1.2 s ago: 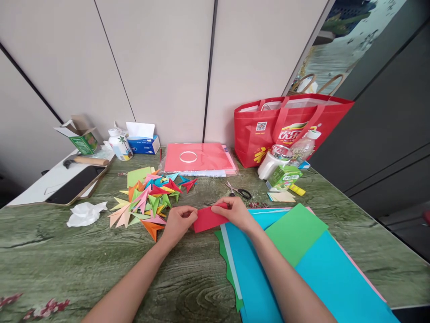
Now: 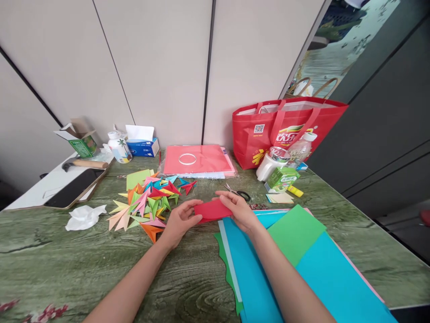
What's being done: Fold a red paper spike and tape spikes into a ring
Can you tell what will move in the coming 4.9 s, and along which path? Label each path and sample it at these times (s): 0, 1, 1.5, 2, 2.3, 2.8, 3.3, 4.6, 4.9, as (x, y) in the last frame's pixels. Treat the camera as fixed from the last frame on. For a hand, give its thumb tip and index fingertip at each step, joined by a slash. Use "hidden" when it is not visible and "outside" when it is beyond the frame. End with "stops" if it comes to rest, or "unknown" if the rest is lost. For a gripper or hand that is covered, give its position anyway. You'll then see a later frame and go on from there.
small red paper square: (212, 211) (211, 208) (198, 193) (202, 196) (202, 194) (199, 195) (201, 195) (200, 198) (196, 196)
left hand: (202, 215)/(203, 203) (199, 215)/(204, 201) (194, 218)/(200, 195) (205, 220)/(199, 191) (200, 213)/(196, 194) (197, 210)/(194, 197) (197, 211)/(195, 201) (198, 211)/(198, 202) (195, 208)/(195, 201)
right hand: (221, 196)/(216, 194) (218, 200)/(216, 196) (221, 198)/(219, 187) (206, 215)/(206, 209) (207, 212)/(208, 210) (203, 212)/(214, 209) (202, 213)/(209, 198) (200, 214)/(202, 204) (199, 215)/(202, 204)

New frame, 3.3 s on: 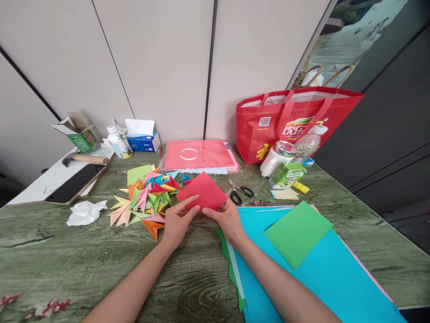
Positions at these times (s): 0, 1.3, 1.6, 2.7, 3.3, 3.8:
right hand: (204, 210)/(211, 194) (202, 211)/(204, 200) (201, 212)/(204, 201) (202, 211)/(203, 207) (204, 209)/(205, 206) (200, 213)/(207, 202)

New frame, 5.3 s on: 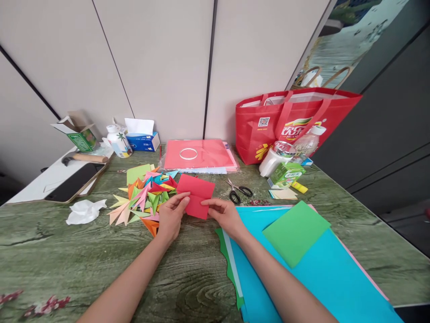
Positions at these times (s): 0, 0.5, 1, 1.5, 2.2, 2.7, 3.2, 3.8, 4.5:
small red paper square: (196, 196) (201, 193) stops
left hand: (190, 198)/(190, 193) (195, 203)/(195, 193) (200, 208)/(200, 195) (200, 208)/(201, 196) (203, 210)/(203, 196) (206, 212)/(204, 195) (204, 212)/(208, 204) (204, 212)/(206, 202) (201, 210)/(203, 200)
right hand: (206, 210)/(202, 203) (202, 215)/(202, 209) (203, 208)/(217, 199) (204, 207)/(210, 196) (206, 204)/(211, 196) (205, 205)/(212, 196) (205, 205)/(212, 197) (203, 213)/(211, 194) (225, 193)/(227, 182)

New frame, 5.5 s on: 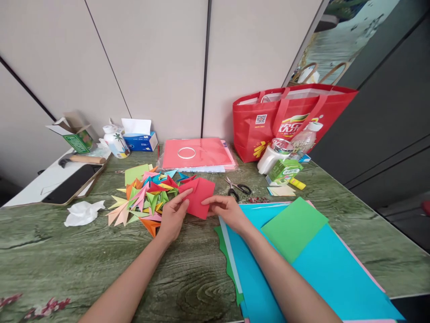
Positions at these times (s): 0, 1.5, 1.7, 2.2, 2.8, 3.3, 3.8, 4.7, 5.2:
small red paper square: (198, 196) (203, 195) stops
right hand: (208, 207)/(202, 206) (204, 204)/(209, 201) (203, 205)/(210, 202) (204, 204)/(210, 200) (205, 203)/(212, 199) (206, 202)/(213, 199) (206, 202)/(214, 199) (205, 203)/(207, 198) (204, 204)/(209, 197)

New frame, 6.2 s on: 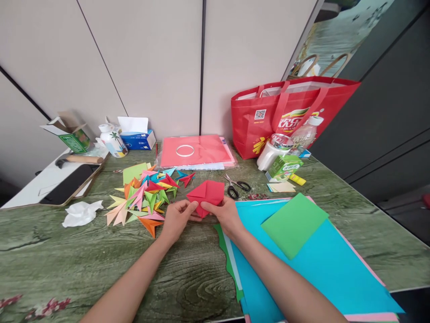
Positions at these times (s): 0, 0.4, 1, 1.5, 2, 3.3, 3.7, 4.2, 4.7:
left hand: (200, 204)/(198, 213) (198, 204)/(198, 213) (199, 203)/(198, 213) (205, 209)/(205, 217) (208, 214)/(203, 219) (210, 215)/(205, 221) (213, 220)/(208, 219) (209, 214)/(208, 215) (207, 211)/(208, 217)

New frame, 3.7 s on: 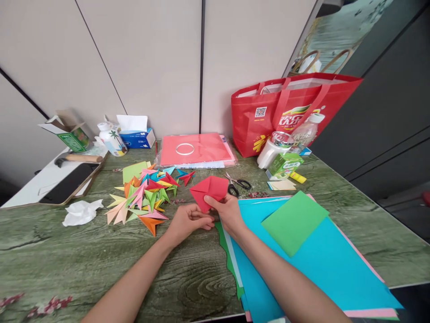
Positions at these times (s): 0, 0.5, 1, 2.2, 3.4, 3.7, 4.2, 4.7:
small red paper square: (209, 192) (205, 194) (206, 195) (200, 192) (200, 192) (203, 194) (205, 193) (208, 190)
left hand: (213, 219)/(208, 217) (209, 213)/(208, 213) (207, 209)/(208, 215) (205, 208)/(204, 210) (204, 205)/(203, 205) (202, 205)/(197, 209) (199, 201)/(200, 210) (202, 205)/(202, 208)
right hand: (205, 198)/(210, 201) (202, 202)/(205, 201) (202, 203)/(204, 201) (202, 209)/(202, 199) (198, 212)/(197, 203) (201, 213)/(199, 209) (205, 212)/(204, 209) (204, 211)/(202, 206)

